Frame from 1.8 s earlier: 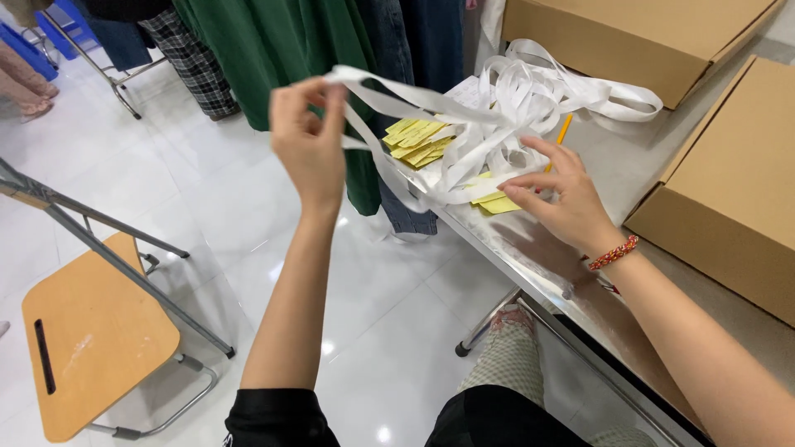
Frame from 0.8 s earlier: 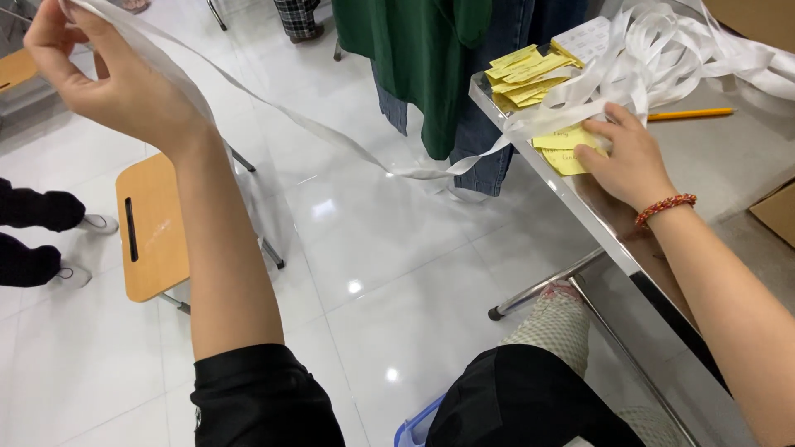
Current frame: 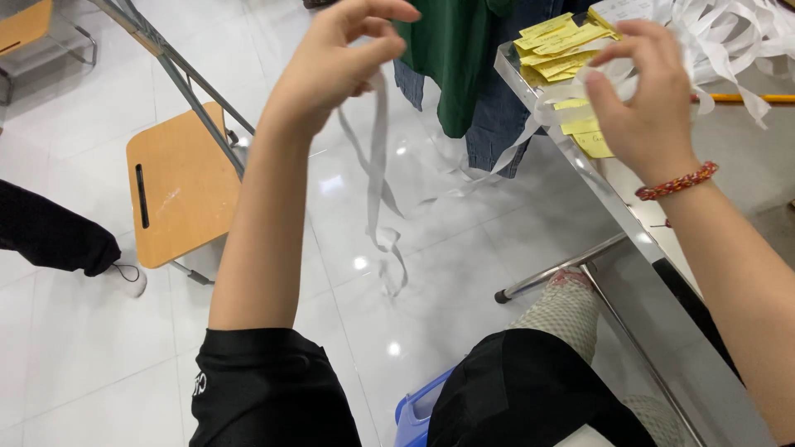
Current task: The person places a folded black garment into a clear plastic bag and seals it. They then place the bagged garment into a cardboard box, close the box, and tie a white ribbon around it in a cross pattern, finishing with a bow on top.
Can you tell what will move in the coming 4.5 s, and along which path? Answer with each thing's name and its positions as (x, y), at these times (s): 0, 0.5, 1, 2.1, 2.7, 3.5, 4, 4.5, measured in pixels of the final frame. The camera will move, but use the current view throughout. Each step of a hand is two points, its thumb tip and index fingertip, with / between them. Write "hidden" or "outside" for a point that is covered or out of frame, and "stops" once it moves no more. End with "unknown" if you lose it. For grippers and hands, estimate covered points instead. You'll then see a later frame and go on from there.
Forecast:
long white ribbon strip: (376, 161) (473, 110) (349, 203) (484, 141) (417, 168) (461, 152) (529, 156) (737, 224)
left hand: (394, 52)/(411, 20) (448, 135)/(435, 152) (281, 33)/(329, 49) (470, 129)/(466, 143) (324, 209)/(311, 203) (445, 130)/(416, 154) (545, 121)/(534, 159) (669, 139)/(639, 149)
right hand: (595, 76)/(600, 67) (517, 108)/(507, 113) (476, 209)/(478, 165) (498, 103)/(476, 146) (497, 146)/(494, 152) (520, 152)/(522, 154) (541, 148)/(546, 155) outside/(794, 340)

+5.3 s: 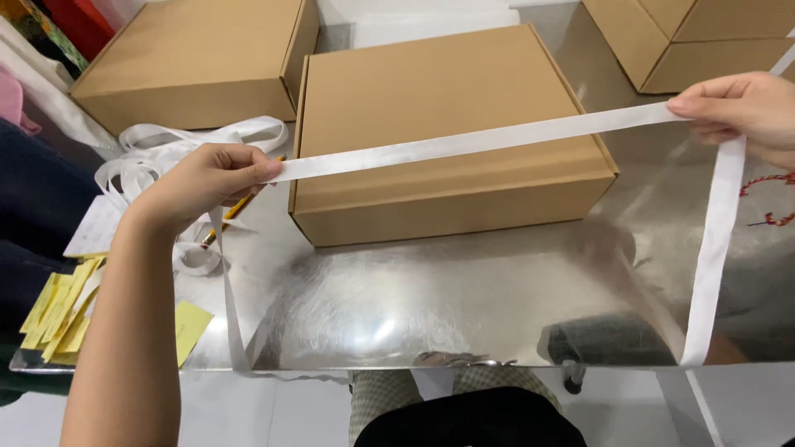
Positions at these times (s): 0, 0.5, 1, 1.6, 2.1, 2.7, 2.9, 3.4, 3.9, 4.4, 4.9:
long white ribbon strip: (472, 142) (433, 111) (439, 111) (642, 154) (668, 137) (617, 149) (609, 146) (558, 146) (522, 112) (520, 122) (516, 128)
brown cardboard box: (441, 130) (441, 130) (446, 130) (481, 37) (482, 30) (482, 31) (484, 28) (506, 6) stops
left hand: (277, 165)/(275, 190) (272, 112)/(273, 138) (300, 130)/(303, 153) (239, 78)/(251, 83) outside/(244, 4) (258, 64)/(273, 59) (281, 87)/(295, 85) (387, 112)/(388, 114) (539, 110)/(527, 95) (534, 127)/(524, 123) (521, 133)/(515, 132)
right hand: (677, 104)/(666, 116) (591, 98)/(590, 119) (570, 104)/(556, 112) (666, 37)/(665, 41) (694, 27)/(718, 18) (666, 35)/(654, 35) (637, 56)/(625, 63) (587, 76)/(580, 90) (514, 130)/(510, 136) (536, 143)/(521, 130) (523, 152)/(528, 125)

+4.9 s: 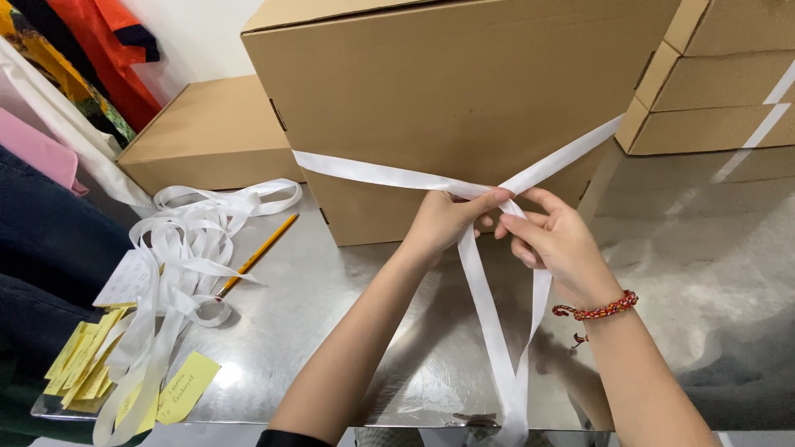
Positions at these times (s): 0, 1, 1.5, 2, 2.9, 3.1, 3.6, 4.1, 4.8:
long white ribbon strip: (499, 195) (454, 185) (452, 175) (457, 178) (447, 181) (450, 181) (455, 178) (465, 169) (454, 155)
brown cardboard box: (450, 118) (450, 118) (450, 118) (450, 118) (450, 118) (450, 118) (465, 103) (472, 107) (458, 104)
left hand: (503, 200)/(500, 197) (359, 245)/(394, 224) outside outside (436, 110)/(393, 84) (450, 136)/(446, 132) (455, 68)/(435, 68) (451, 39)/(428, 53) (447, 19)/(429, 24)
right hand: (505, 217)/(511, 191) (470, 184)/(473, 193) (476, 184)/(479, 197) (476, 192)/(469, 203) (469, 185)/(468, 194) (469, 184)/(467, 192) (470, 191)/(465, 205) (463, 213)/(453, 215) (449, 207)/(440, 211)

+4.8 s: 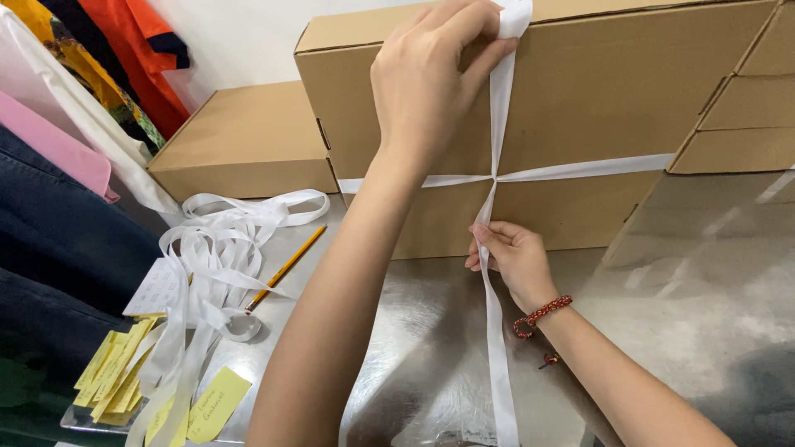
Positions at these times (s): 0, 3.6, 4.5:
long white ribbon strip: (494, 179) (407, 299) (459, 267)
brown cardboard box: (515, 134) (450, 226) (489, 281)
left hand: (505, 39)/(486, 45) (341, 283)/(378, 10) (477, 367)/(496, 341)
right hand: (480, 230)/(470, 232) (539, 142)/(503, 145) (542, 173)/(484, 167)

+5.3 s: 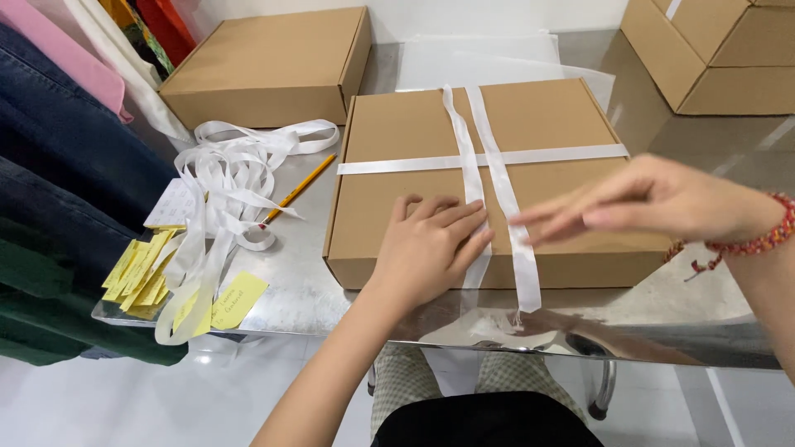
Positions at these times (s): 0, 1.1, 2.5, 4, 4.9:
long white ribbon strip: (472, 161) (467, 172) (468, 178) (476, 173) (475, 177)
left hand: (488, 235)/(480, 214) (484, 153)/(450, 114) (460, 134)/(451, 138) (465, 129)/(457, 134) (464, 132)/(465, 117)
right hand: (586, 221)/(552, 240) (455, 58)/(463, 48) (484, 82)/(480, 84) (542, 180)/(512, 176) (502, 110)/(503, 115)

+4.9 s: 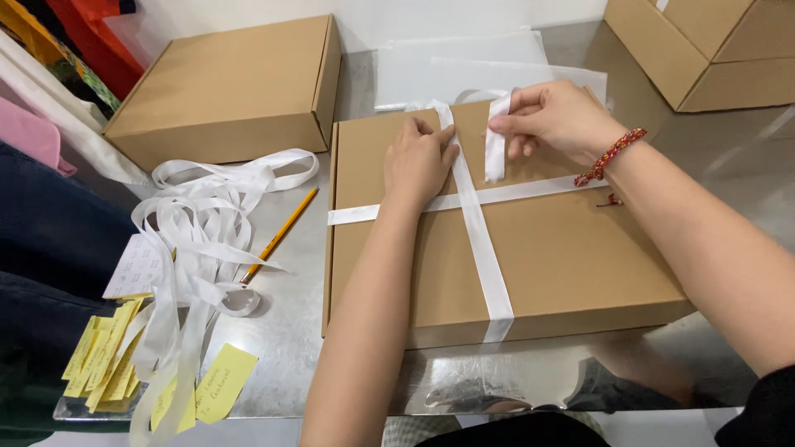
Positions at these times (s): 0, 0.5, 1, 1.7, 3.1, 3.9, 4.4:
left hand: (451, 148)/(449, 131) (451, 149)/(447, 126) (447, 154)/(449, 124) (477, 151)/(475, 151) (461, 185)/(441, 167) (486, 187)/(474, 185) (469, 166)/(465, 189)
right hand: (494, 126)/(496, 131) (500, 160)/(504, 161) (503, 170)/(512, 170) (524, 225)/(528, 219) (573, 326)/(560, 317) (459, 144)/(455, 120) (494, 169)/(483, 149)

